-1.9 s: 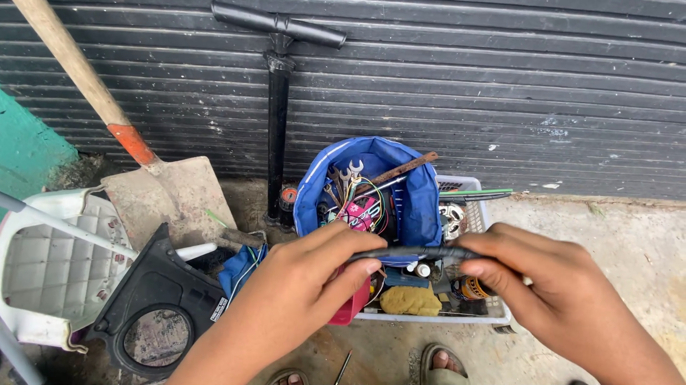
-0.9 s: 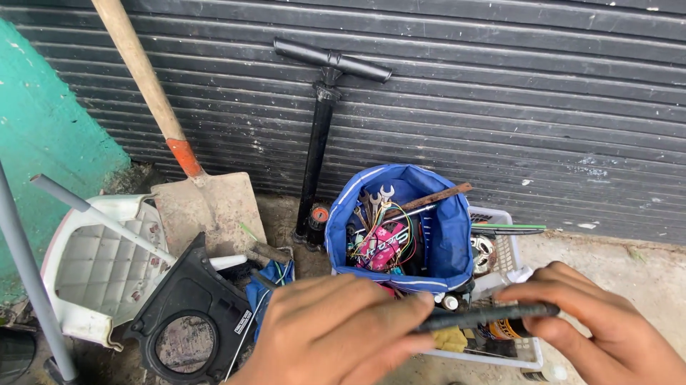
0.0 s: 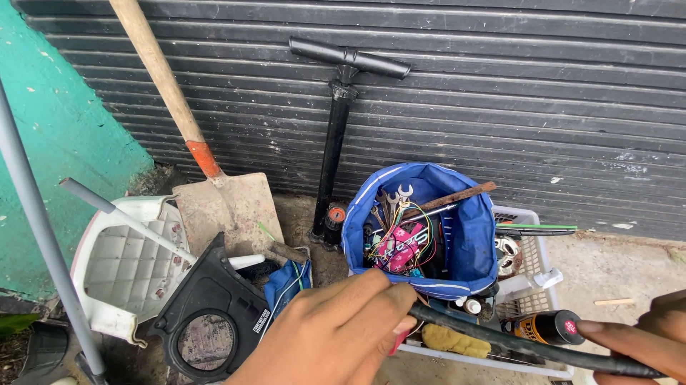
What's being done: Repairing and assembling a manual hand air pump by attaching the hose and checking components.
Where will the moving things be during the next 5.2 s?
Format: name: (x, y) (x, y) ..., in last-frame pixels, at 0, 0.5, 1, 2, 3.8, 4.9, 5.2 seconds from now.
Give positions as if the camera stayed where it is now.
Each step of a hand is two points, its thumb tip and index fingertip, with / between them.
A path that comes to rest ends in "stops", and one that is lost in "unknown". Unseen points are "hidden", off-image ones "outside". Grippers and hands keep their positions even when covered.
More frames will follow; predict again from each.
black floor air pump: (333, 144) (333, 144) (333, 144) (333, 144) (222, 133) (429, 210) (400, 188)
black rubber pump hose: (498, 338) (495, 318) (462, 296) (591, 129) outside outside (623, 305)
left hand: (402, 335)/(407, 302) (430, 341)/(414, 311) (409, 305)/(403, 292) (328, 178)/(323, 179) (179, 71)/(194, 77) (312, 98)/(272, 81) (270, 110)/(255, 80)
right hand: (604, 363)/(587, 322) (582, 328)/(578, 288) (556, 313)/(548, 286) outside/(668, 207) outside outside/(645, 236) outside

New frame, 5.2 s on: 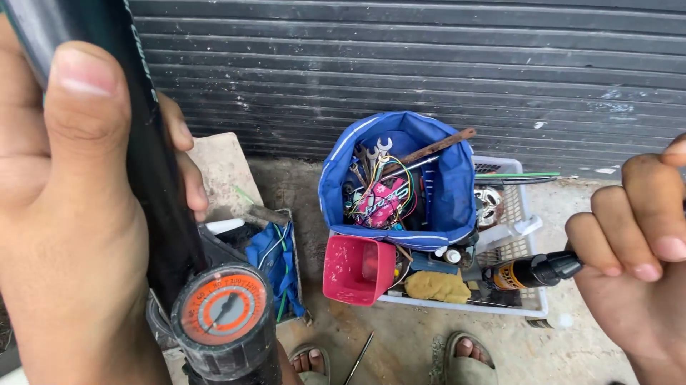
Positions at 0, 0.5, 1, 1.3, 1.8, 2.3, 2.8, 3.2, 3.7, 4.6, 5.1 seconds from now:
black floor air pump: (155, 182) (222, 252) (260, 293) (266, 299) (295, 301) (300, 290) (297, 289) (292, 292) (263, 278) (281, 242) (282, 249)
black rubber pump hose: (566, 262) (493, 129) (479, 184) (465, 180) (418, 151) (370, 129) (361, 134) (318, 145) (234, 362) (374, 290) (397, 327)
left hand: (93, 82)/(109, 44) (205, 81)/(194, 58) (214, 94)/(202, 64) (224, 105)/(200, 67) (258, 119)/(225, 70) (265, 116)/(248, 85) (262, 122)/(257, 113) (257, 119)/(255, 122) (207, 115)/(206, 111) (219, 105)/(194, 77) (219, 107)/(188, 79)
right hand: outside/(666, 192) (412, 255)/(387, 269) (383, 312)/(386, 320) (391, 300)/(393, 310) (379, 299)/(379, 296) (376, 289)/(376, 289) (384, 296)/(383, 294) (354, 339)/(356, 340) (324, 375)/(318, 364) (423, 272)/(413, 253) outside

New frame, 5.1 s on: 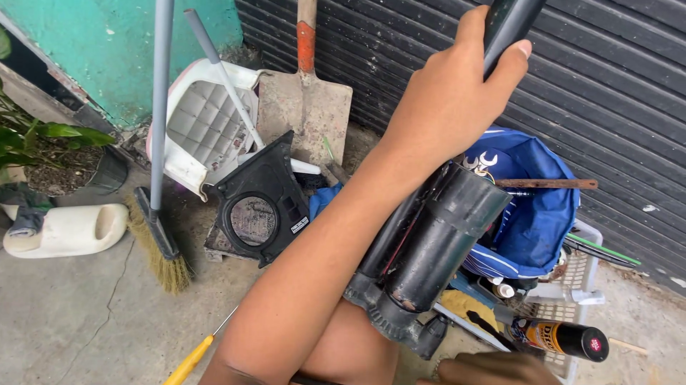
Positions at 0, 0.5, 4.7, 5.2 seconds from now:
black floor air pump: (445, 203) (451, 211) (629, 51) (639, 41)
black rubber pump hose: (488, 329) (556, 326) hidden hidden
left hand: (522, 48)/(485, 12) (549, 60)/(526, 33) (623, 71)/(594, 121) (597, 55)/(577, 127)
right hand: (454, 384)/(464, 380) (619, 328)/(586, 307) unknown

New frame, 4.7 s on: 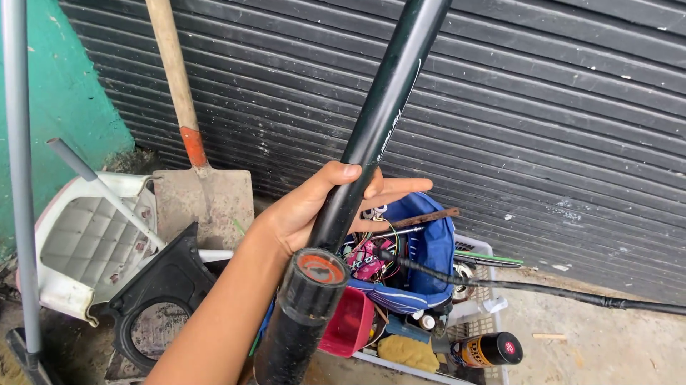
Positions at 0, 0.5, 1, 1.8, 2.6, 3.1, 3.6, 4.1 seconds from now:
black floor air pump: (362, 155) (369, 147) (364, 156) (344, 215) (332, 250) (335, 257) (333, 285) (331, 284)
black rubber pump hose: hidden hidden (540, 305) (391, 237) outside outside outside outside
left hand: (360, 170)/(367, 198) (348, 159)/(360, 204) (351, 159)/(360, 203) (372, 160)/(376, 206) (378, 194)/(382, 207) (386, 198)/(391, 208) (388, 190)/(391, 168) (392, 198)/(402, 195)

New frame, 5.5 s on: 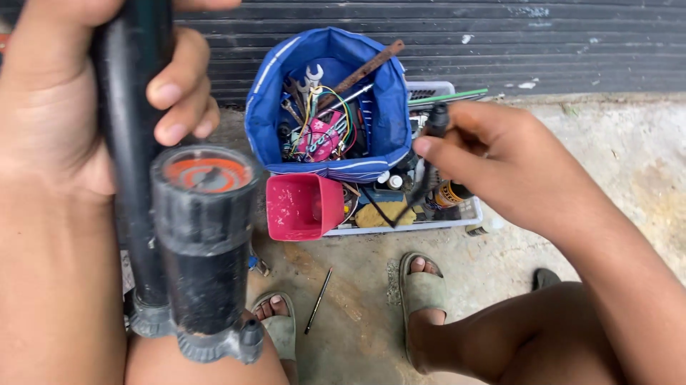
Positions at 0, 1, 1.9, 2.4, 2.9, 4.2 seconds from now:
black floor air pump: (134, 107) (286, 128) (214, 160) (210, 172) (212, 167) (235, 197)
black rubber pump hose: (418, 192) (353, 92) (267, 62) (263, 71) (269, 68) (302, 70)
left hand: (108, 6)/(177, 53) (321, 58)/(328, 108) (225, 50)/(255, 93) (222, 50)/(253, 91) (221, 56)/(252, 99) (267, 83)/(303, 96)
right hand: (423, 146)/(455, 164) outside/(384, 32) (270, 329)/(284, 316) (275, 334)/(279, 332) (272, 335)/(285, 322) (287, 327)/(288, 317)

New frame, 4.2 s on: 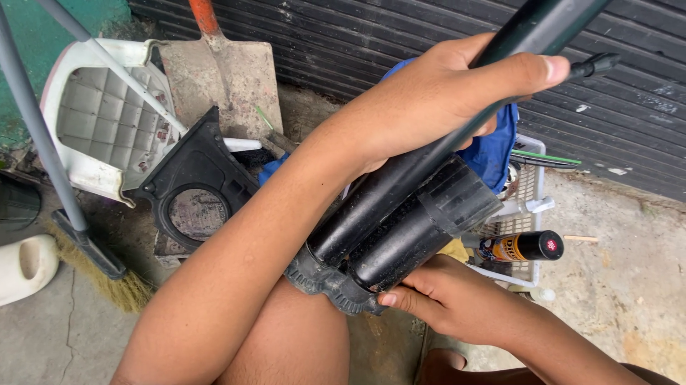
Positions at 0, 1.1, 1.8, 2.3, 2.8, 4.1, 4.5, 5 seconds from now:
black floor air pump: (423, 166) (368, 106) outside outside outside outside outside outside
black rubber pump hose: (590, 67) (493, 4) outside outside outside hidden hidden outside
left hand: (573, 70)/(538, 93) outside/(429, 27) outside outside outside outside/(387, 10) (434, 7)/(406, 15) outside/(424, 17)
right hand: (386, 301)/(379, 291) outside/(458, 173) unknown

